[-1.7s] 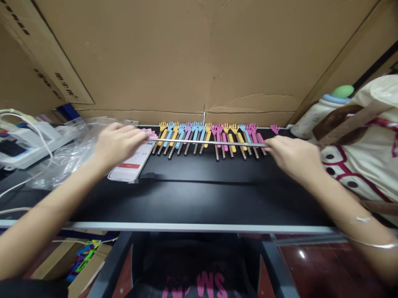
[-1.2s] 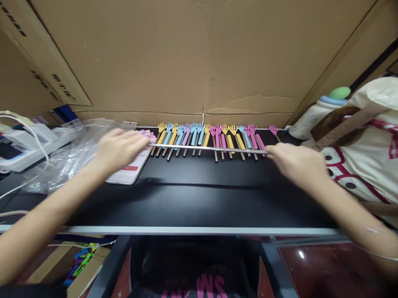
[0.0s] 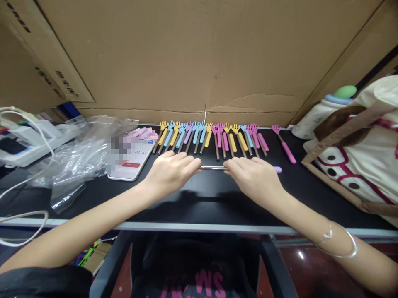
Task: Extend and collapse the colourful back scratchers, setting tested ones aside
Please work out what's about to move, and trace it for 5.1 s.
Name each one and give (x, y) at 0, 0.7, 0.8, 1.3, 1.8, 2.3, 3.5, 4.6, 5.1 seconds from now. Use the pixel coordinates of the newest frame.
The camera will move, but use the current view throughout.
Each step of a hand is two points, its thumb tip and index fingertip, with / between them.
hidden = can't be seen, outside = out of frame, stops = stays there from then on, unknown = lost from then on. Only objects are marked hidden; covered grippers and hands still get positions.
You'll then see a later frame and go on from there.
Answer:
purple back scratcher: (223, 168) (215, 136) (211, 142) (216, 151) (213, 145) (228, 154) (216, 153) (222, 167) (214, 151)
left hand: (201, 166)/(190, 169) (122, 133)/(121, 141) (139, 137)/(137, 142) (163, 145)/(157, 148) (137, 138)/(134, 142) (194, 147)/(183, 155) (163, 151)/(156, 153) (179, 156)/(173, 162) (132, 144)/(135, 149)
right hand: (225, 169)/(229, 172) (306, 142)/(298, 143) (282, 145)/(278, 147) (262, 155)/(264, 156) (289, 153)/(288, 156) (242, 155)/(248, 159) (264, 157)/(268, 158) (241, 166)/(249, 170) (293, 155)/(292, 161)

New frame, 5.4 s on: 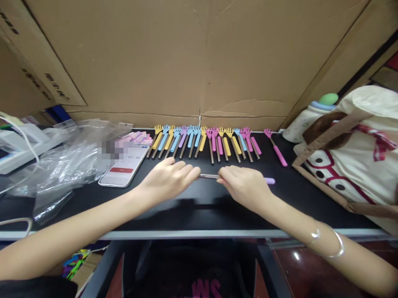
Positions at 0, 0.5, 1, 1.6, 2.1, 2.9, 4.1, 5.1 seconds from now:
purple back scratcher: (219, 177) (209, 153) (213, 165) (209, 156) (217, 166) (210, 152) (214, 159) (210, 157)
left hand: (189, 167)/(184, 174) (135, 150)/(130, 154) (173, 164)/(167, 165) (129, 152)/(123, 154) (192, 163)/(184, 166) (149, 147)/(143, 148) (175, 160)/(167, 162) (158, 154)/(155, 157)
right hand: (223, 174)/(229, 178) (277, 160)/(280, 164) (236, 166)/(241, 170) (289, 159)/(288, 164) (223, 164)/(229, 168) (271, 158)/(271, 161) (242, 161)/(248, 165) (250, 162)/(253, 165)

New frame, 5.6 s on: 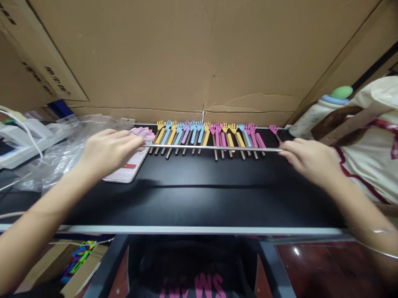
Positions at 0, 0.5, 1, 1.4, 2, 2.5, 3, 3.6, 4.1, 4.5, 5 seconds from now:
purple back scratcher: (213, 148) (221, 146) (215, 154) (208, 148) (226, 166) (213, 148) (221, 165) (216, 153) (216, 168) (217, 170) (213, 174)
left hand: (147, 148)/(140, 151) (161, 145)/(157, 149) (163, 151)/(159, 153) (128, 144)/(124, 147) (193, 162)/(183, 163) (132, 144)/(128, 146) (205, 165)/(195, 166) (185, 156)/(183, 148) (187, 169)/(184, 163) (185, 172)/(185, 165) (183, 180)/(182, 166)
right hand: (276, 154)/(279, 157) (270, 147)/(271, 153) (254, 158)/(257, 162) (282, 151)/(280, 157) (236, 165)/(241, 169) (293, 155)/(291, 161) (214, 165)/(221, 168) (252, 158)/(248, 155) (242, 172)/(241, 169) (241, 173)/(241, 171) (245, 176)/(246, 172)

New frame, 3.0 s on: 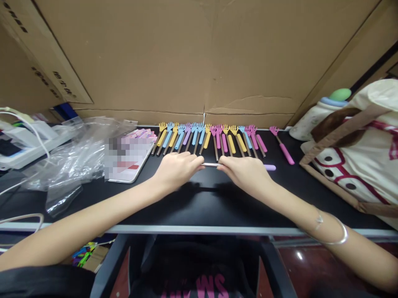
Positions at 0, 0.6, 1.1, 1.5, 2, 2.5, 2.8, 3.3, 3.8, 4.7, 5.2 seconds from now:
purple back scratcher: (221, 166) (217, 154) (217, 168) (218, 171) (214, 174) (215, 172) (214, 172) (215, 176) (215, 174) (292, 144) (278, 146)
left hand: (206, 166)/(196, 167) (187, 157)/(185, 149) (188, 170)/(185, 164) (187, 173)/(186, 165) (184, 180)/(184, 167) (180, 177)/(180, 167) (180, 177)/(180, 166) (182, 177)/(184, 168) (182, 175)/(184, 162) unknown
right hand: (215, 166)/(222, 169) (252, 159)/(248, 156) (243, 172)/(241, 170) (242, 174)/(242, 172) (245, 177)/(246, 173) (247, 175)/(247, 173) (247, 174)/(246, 173) (224, 179)/(223, 178) (225, 176)/(224, 176) (287, 140)/(291, 140) (272, 144)/(274, 142)

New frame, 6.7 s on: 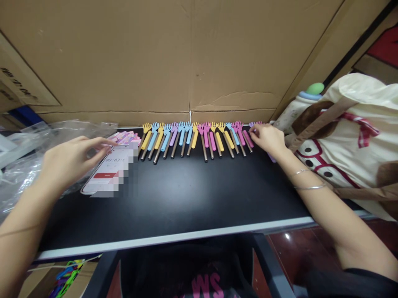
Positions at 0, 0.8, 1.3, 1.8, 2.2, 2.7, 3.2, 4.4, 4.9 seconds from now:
pink back scratcher: (245, 137) (246, 138) (247, 138) (259, 126) (199, 158) (191, 169) (181, 157) (182, 160) (183, 161)
pink handle sleeve: (248, 139) (249, 139) (251, 139) (262, 126) (205, 155) (201, 161) (223, 138) (218, 160) (217, 161)
left hand: (108, 147)/(111, 144) (190, 179)/(195, 178) (187, 179)/(196, 178) (187, 178)/(197, 177) (185, 162)/(192, 156) (189, 170)/(192, 166) (170, 160)/(183, 153) (174, 161)/(171, 161) (174, 162)/(171, 162)
right hand: (252, 133)/(251, 133) (247, 140)/(247, 137) (246, 143)/(249, 137) (256, 132)/(255, 124) (215, 161)/(205, 158) (210, 169)/(204, 167) (225, 143)/(220, 137) (217, 160)/(217, 164) (217, 161)/(216, 164)

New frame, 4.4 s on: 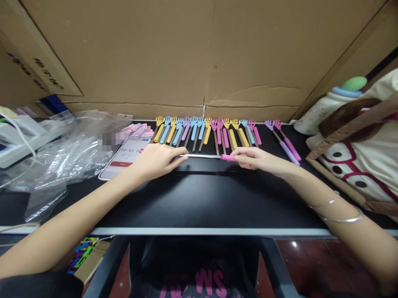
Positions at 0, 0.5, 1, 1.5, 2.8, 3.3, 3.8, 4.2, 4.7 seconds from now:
pink handle sleeve: (233, 158) (231, 159) (233, 157) (233, 155) (235, 159) (236, 155) (235, 154) (237, 150) (237, 154)
left hand: (186, 156)/(183, 156) (186, 157)/(182, 156) (184, 156)/(178, 159) (185, 157)/(181, 166) (187, 155)/(178, 154) (187, 155)/(174, 160) (187, 158)/(180, 168) (187, 152)/(182, 151) (187, 154)/(183, 151)
right hand: (232, 158)/(230, 162) (231, 160)/(229, 162) (230, 158)/(227, 157) (233, 156)/(231, 150) (235, 159)/(229, 166) (234, 157)/(230, 155) (234, 156)/(231, 152) (236, 154)/(233, 148) (235, 157)/(231, 152)

